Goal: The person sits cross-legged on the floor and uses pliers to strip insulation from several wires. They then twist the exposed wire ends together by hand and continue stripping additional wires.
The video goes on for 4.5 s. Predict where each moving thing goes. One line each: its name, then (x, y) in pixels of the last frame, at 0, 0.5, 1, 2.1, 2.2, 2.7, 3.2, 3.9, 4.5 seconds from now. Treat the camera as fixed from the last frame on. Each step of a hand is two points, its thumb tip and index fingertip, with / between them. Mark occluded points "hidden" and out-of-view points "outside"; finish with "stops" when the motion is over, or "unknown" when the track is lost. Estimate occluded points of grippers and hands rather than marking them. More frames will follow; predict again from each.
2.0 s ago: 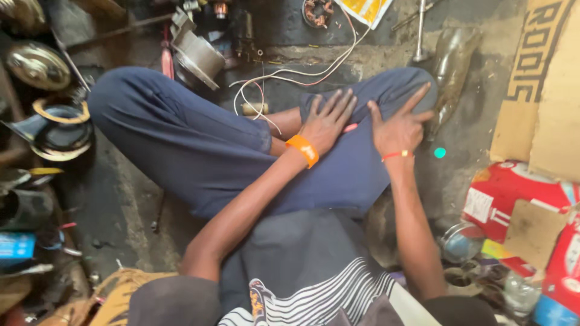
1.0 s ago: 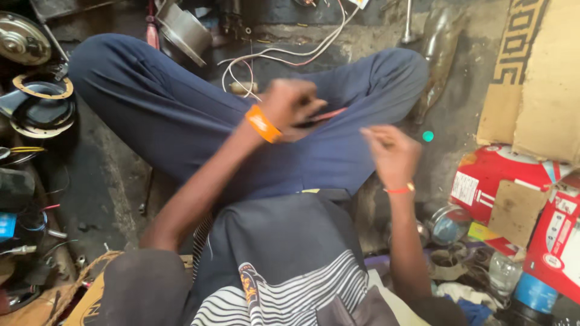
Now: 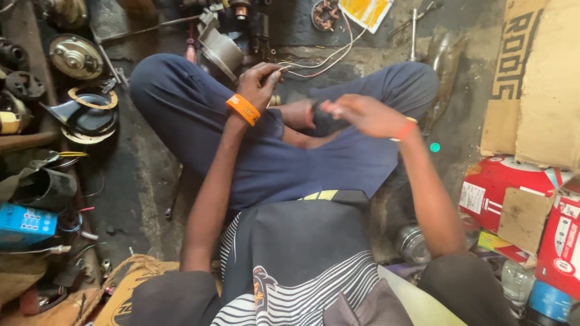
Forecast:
red-handled pliers: (323, 110) (372, 90) (315, 99) (324, 110) (318, 110) (323, 107) (318, 107) (320, 108) (322, 111)
white wire with red patches: (304, 75) (303, 76) (307, 76) (306, 76) (305, 76) (307, 77) (307, 77) (308, 78) (313, 89)
white wire: (308, 66) (308, 66) (308, 66) (308, 66) (308, 66) (308, 66) (308, 66) (308, 66) (317, 80)
left hand: (278, 73)/(281, 68) (290, 74)/(293, 70) (305, 78)/(306, 73) (308, 93)/(310, 87) (309, 95)/(310, 90) (311, 96)/(310, 93) (312, 99)/(308, 97) (316, 100)/(311, 99) (320, 99)/(317, 105)
right hand: (338, 114)/(335, 114) (385, 100)/(366, 90) (308, 120)/(304, 108) (326, 131)/(320, 126) (322, 129)/(315, 124) (323, 129)/(317, 121) (319, 128)/(314, 123) (324, 129)/(318, 126) (322, 128)/(319, 128)

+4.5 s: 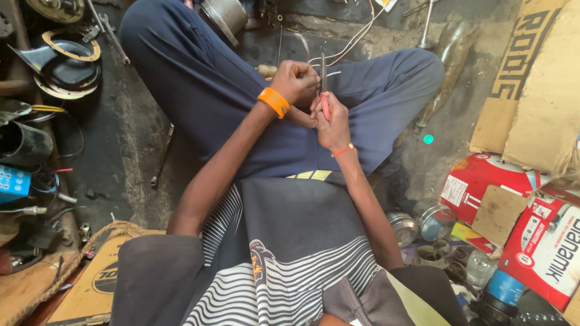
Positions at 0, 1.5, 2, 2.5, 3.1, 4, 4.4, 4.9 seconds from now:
red-handled pliers: (324, 91) (310, 88) (318, 87) (318, 99) (323, 107) (339, 119) (400, 76) (348, 118)
white wire with red patches: (317, 65) (322, 65) (314, 108) (302, 141) (301, 137) (292, 143) (288, 146) (288, 137)
white wire: (324, 57) (326, 36) (300, 41) (308, 50) (306, 57) (311, 76) (308, 78) (311, 81)
left hand: (321, 77)/(317, 82) (312, 46)/(309, 50) (314, 85)/(308, 75) (311, 91)/(300, 88) (309, 103)/(290, 101) (300, 141)/(282, 136) (291, 142)/(278, 142) (292, 128)/(280, 133)
right hand: (320, 108)/(317, 108) (306, 104)/(304, 96) (315, 111)/(310, 105) (320, 121)/(314, 118) (332, 127)/(320, 121) (364, 128)/(347, 126) (394, 102)/(388, 87) (344, 137)/(338, 121)

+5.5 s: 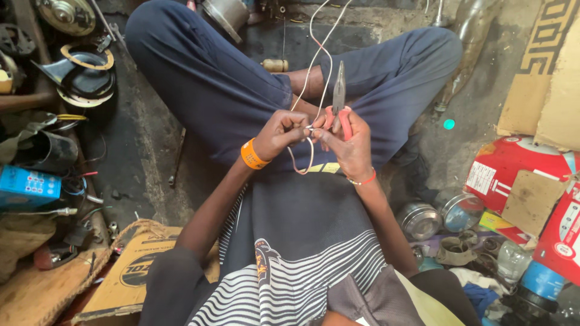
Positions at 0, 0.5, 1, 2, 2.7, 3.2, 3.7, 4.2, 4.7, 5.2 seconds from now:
red-handled pliers: (339, 107) (351, 101) (410, 78) (324, 144) (389, 131) (340, 119) (341, 118) (338, 120) stops
white wire with red patches: (311, 147) (318, 122) (296, 101) (295, 81) (323, 139) stops
white wire: (307, 77) (299, 77) (297, 111) (264, 91) (263, 15) (263, 83) (261, 92) (259, 95) (271, 88) (294, 87)
left hand: (309, 131)/(302, 141) (310, 101)/(317, 93) (306, 117)/(307, 110) (168, 15)/(174, 22) (254, 53)/(267, 36) (311, 103)/(317, 97) (326, 110)/(328, 108) (325, 115)/(322, 113) (324, 111)/(327, 120) (324, 113)/(327, 125)
right hand: (319, 131)/(328, 125) (338, 116)/(348, 116) (383, 90)/(393, 81) (318, 151)/(318, 148) (381, 137)/(378, 142) (344, 134)/(337, 127) (338, 127)/(337, 119) (332, 132)/(333, 124) (331, 130)/(334, 132) (335, 130)/(336, 123)

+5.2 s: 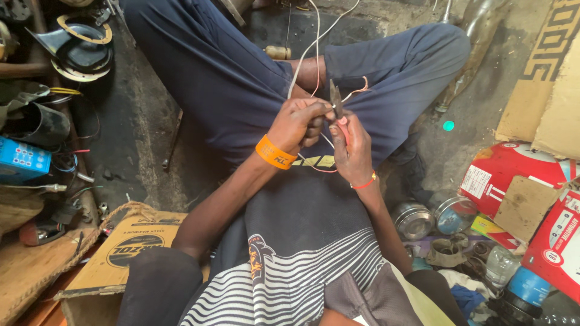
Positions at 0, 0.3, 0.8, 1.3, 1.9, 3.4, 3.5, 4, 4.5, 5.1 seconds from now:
red-handled pliers: (340, 117) (344, 118) (339, 116) (333, 93) (331, 79) (349, 91) (399, 86) (341, 104) (325, 109) (323, 114)
white wire: (295, 77) (298, 77) (270, 84) (322, 45) (292, 40) (299, 54) (302, 58) (301, 62) (286, 65) (290, 64)
left hand: (325, 106)/(326, 118) (334, 108)/(336, 116) (327, 117)/(324, 112) (328, 59)/(337, 54) (329, 61)/(327, 38) (327, 86)/(296, 88) (314, 77)/(287, 80) (295, 78)/(299, 84) (308, 93)/(307, 87) (301, 84)/(302, 72)
right hand: (334, 124)/(336, 117) (338, 124)/(339, 122) (338, 127)/(338, 125) (335, 99)/(325, 106) (335, 83)/(325, 94) (352, 99)/(343, 97) (395, 93)/(386, 86) (346, 117)/(338, 113) (328, 123)/(329, 118) (327, 125)/(326, 122)

